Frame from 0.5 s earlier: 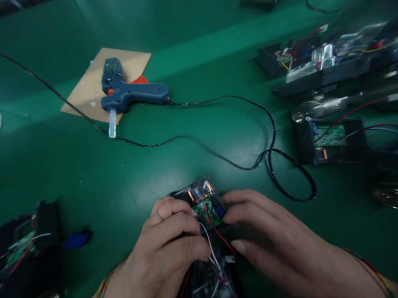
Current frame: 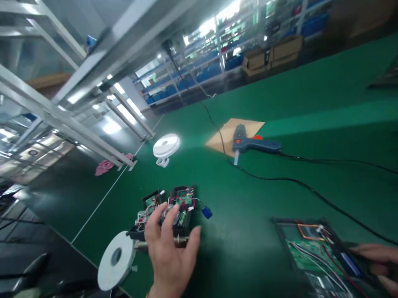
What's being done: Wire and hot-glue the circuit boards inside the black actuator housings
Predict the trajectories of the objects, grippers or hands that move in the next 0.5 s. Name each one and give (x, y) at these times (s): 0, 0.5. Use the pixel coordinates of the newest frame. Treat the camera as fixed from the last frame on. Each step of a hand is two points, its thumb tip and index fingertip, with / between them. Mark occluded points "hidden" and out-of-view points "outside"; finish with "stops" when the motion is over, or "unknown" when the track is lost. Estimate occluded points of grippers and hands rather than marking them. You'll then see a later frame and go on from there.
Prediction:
black actuator housing with circuit board: (179, 217) (187, 212)
left hand: (194, 224)/(180, 207) (187, 224)/(170, 206)

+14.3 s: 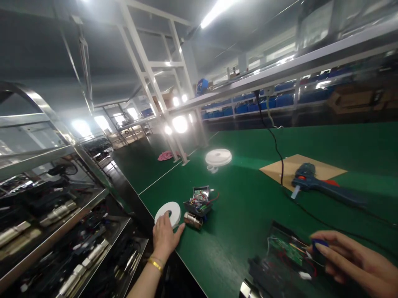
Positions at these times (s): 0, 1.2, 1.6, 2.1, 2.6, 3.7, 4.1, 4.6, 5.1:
white foam tape roll: (168, 215) (165, 216) (261, 209) (275, 218) (278, 219) (229, 220) stops
black actuator housing with circuit board: (280, 265) (289, 279) (286, 279) (289, 283) (289, 285) (299, 274) (290, 266) (281, 253) (282, 251)
left hand: (178, 224)/(171, 214) (169, 224)/(166, 218) (276, 227)/(268, 214) (293, 239)/(285, 222) (299, 242)/(289, 224) (307, 271)/(314, 259) (279, 235)/(295, 245) (271, 235)/(292, 248) (272, 234)/(292, 245)
right hand: (313, 242)/(310, 241) (320, 248)/(315, 242) (326, 250)/(316, 242) (326, 248)/(312, 242) (326, 249)/(312, 241) (318, 233)/(319, 239) (319, 239)/(309, 238) (306, 247)/(298, 252) (305, 258)/(313, 265)

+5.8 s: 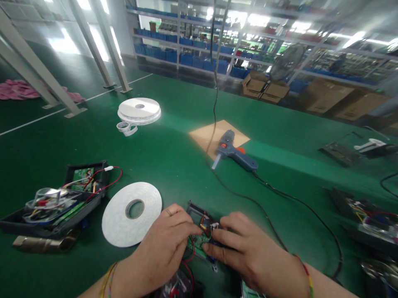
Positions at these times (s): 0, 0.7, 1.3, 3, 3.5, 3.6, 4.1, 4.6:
white foam tape roll: (132, 213) (132, 213) (132, 213) (131, 209) (180, 175) stops
black actuator housing with circuit board: (190, 258) (192, 254) (192, 256) outside stops
black actuator housing with circuit board: (57, 205) (57, 205) (57, 205) (69, 202) (96, 255) (94, 264) (99, 275) (108, 262)
left hand: (185, 230)/(205, 238) (186, 230)/(206, 234) (187, 231)/(206, 235) (74, 211)/(17, 195) unknown
right hand: (219, 256)/(202, 251) (218, 265)/(209, 259) (218, 262)/(208, 258) (123, 254)/(125, 221) (126, 199)/(131, 183) (119, 221)/(116, 203) (142, 223)/(131, 219) (130, 233)/(123, 230)

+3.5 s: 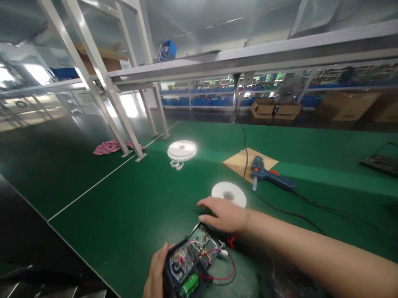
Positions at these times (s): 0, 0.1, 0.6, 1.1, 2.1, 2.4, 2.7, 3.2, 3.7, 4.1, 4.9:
black actuator housing with circuit board: (190, 261) (189, 269) (200, 274) (200, 269) (199, 259) (199, 256) (203, 257) (201, 266) (197, 264) (198, 261) (201, 264)
right hand: (204, 215)/(200, 205) (202, 233)/(193, 220) (217, 235)/(207, 232) (209, 245)/(202, 242) (223, 279)/(240, 282) (222, 264)/(233, 278) (235, 275)/(242, 282) outside outside/(221, 286) (227, 283)/(224, 275) (233, 261)/(227, 254)

